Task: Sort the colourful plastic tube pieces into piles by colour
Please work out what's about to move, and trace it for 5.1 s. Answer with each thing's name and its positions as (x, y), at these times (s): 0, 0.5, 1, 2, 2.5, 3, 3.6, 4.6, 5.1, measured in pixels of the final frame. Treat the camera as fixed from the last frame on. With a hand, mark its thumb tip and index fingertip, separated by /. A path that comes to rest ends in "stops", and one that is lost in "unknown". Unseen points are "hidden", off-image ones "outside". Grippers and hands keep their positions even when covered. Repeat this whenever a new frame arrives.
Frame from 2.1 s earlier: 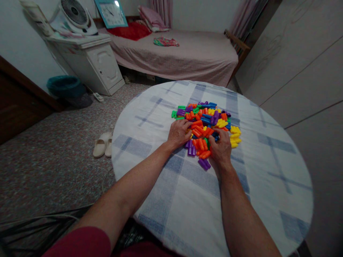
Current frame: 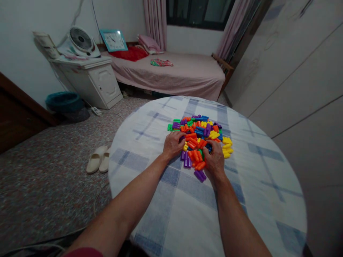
pile of colourful plastic tube pieces: (199, 140) (199, 140) (199, 140) (198, 137) (195, 139) (199, 137) (192, 137) (197, 139) (197, 133)
left hand: (184, 140)/(187, 136) (183, 138)/(184, 132) (183, 159)/(181, 138) (192, 126)/(189, 115) (179, 130)/(178, 125) (205, 117)/(207, 112) (173, 117)/(175, 115) (181, 123)/(184, 120) (191, 123)/(190, 119)

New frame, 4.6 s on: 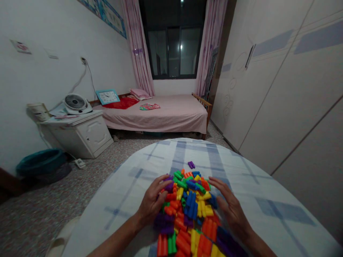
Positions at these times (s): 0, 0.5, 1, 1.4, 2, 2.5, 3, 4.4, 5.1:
pile of colourful plastic tube pieces: (190, 211) (190, 196) (186, 201) (185, 194) (191, 244) (189, 234) outside (186, 218) (186, 198)
left hand: (165, 192)/(170, 182) (179, 185)/(178, 175) (177, 188)/(182, 196) (180, 166)/(181, 161) (186, 201)/(188, 188) (164, 213)/(165, 200) (191, 249)/(193, 229) outside/(151, 234) (184, 214)/(189, 197)
right hand: (216, 196)/(208, 184) (200, 185)/(195, 177) (213, 187)/(204, 180) (199, 172)/(194, 169) (193, 209)/(186, 202) (215, 223)/(213, 205) (204, 246)/(199, 220) outside/(233, 235) (195, 219)/(190, 198)

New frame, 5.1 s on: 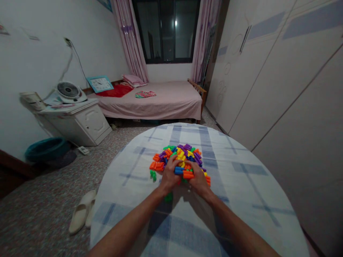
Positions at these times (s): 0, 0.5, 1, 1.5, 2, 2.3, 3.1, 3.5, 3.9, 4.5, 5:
pile of colourful plastic tube pieces: (181, 164) (180, 166) (181, 173) (181, 176) (179, 171) (182, 176) (183, 178) (184, 171) stops
yellow plastic tube piece: hidden hidden hidden hidden hidden hidden (246, 218) (243, 212) (211, 211) (207, 215) (206, 214)
orange plastic tube piece: hidden hidden hidden hidden hidden hidden hidden (154, 187) (154, 187) (158, 198) (148, 194)
left hand: (180, 173)/(183, 162) (158, 156)/(157, 153) (175, 155)/(175, 151) (161, 145)/(164, 144) (176, 140)/(180, 139) (179, 142)/(184, 143) (184, 220)/(182, 186) (156, 193)/(153, 180) (153, 196)/(155, 186) (161, 203)/(160, 195) (148, 199)/(147, 187)
right hand: (187, 175)/(184, 163) (202, 153)/(202, 149) (187, 153)/(186, 149) (200, 149)/(195, 146) (185, 142)/(181, 140) (186, 142)/(182, 143) (191, 219)/(186, 195) (232, 200)/(240, 190) (215, 200)/(213, 187) (213, 201)/(209, 191) (211, 202)/(207, 192)

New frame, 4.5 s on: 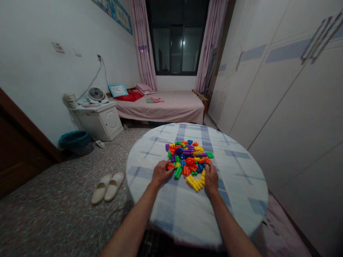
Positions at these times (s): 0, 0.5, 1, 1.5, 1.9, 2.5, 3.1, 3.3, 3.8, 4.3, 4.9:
orange plastic tube piece: (170, 166) (163, 163) stops
orange plastic tube piece: hidden hidden hidden hidden hidden hidden hidden hidden hidden (196, 155) (180, 145)
left hand: (172, 168)/(171, 164) (163, 165)/(163, 158) (162, 165)/(163, 161) (190, 174)/(189, 161) (191, 177)/(192, 171) (190, 166)/(192, 162) (186, 165)/(189, 156) (171, 154)/(170, 147) (182, 158)/(184, 152) (193, 163)/(199, 158) (181, 149)/(181, 144)
right hand: (208, 166)/(206, 163) (206, 167)/(204, 164) (206, 168)/(204, 164) (206, 168)/(203, 164) (205, 168)/(203, 165) (203, 158)/(201, 156) stops

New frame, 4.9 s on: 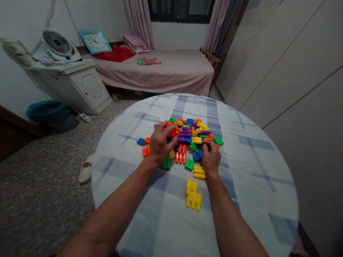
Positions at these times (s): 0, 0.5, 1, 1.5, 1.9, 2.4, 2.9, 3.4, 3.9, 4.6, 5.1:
orange plastic tube piece: (173, 131) (151, 131) (147, 130) (142, 132) (142, 132) (142, 132) (142, 132) hidden hidden hidden hidden
orange plastic tube piece: hidden hidden hidden hidden (165, 137) (165, 137) (166, 138) (156, 132) (148, 131) (142, 130) (142, 130)
left hand: (175, 136)/(176, 127) (155, 134)/(154, 128) (153, 133)/(152, 128) (163, 140)/(168, 130) (166, 140)/(169, 129) (166, 143)/(171, 133) (169, 144)/(170, 133) (159, 131)/(158, 131) (152, 130)/(152, 124) (167, 138)/(167, 131) (166, 138)/(171, 128)

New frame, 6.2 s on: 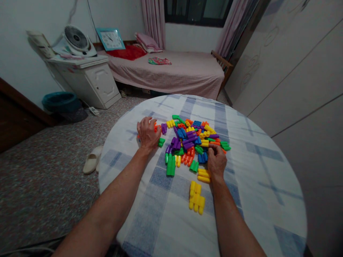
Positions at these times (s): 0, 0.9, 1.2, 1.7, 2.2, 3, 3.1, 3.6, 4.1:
green plastic tube piece: (226, 146) (226, 146) (226, 146) (226, 146) (226, 146) (226, 146) (226, 146) (221, 145) (235, 145)
left hand: (159, 127)/(159, 122) (178, 134)/(177, 129) (175, 132)/(175, 128) (184, 136)/(185, 130) (179, 126)/(182, 127) stops
right hand: (211, 149)/(208, 146) (211, 149)/(208, 146) (211, 148)/(208, 145) (212, 149)/(208, 146) (212, 149)/(208, 146) (215, 145)/(214, 141) (218, 143)/(218, 139) (218, 143)/(217, 139) (231, 142)/(230, 138)

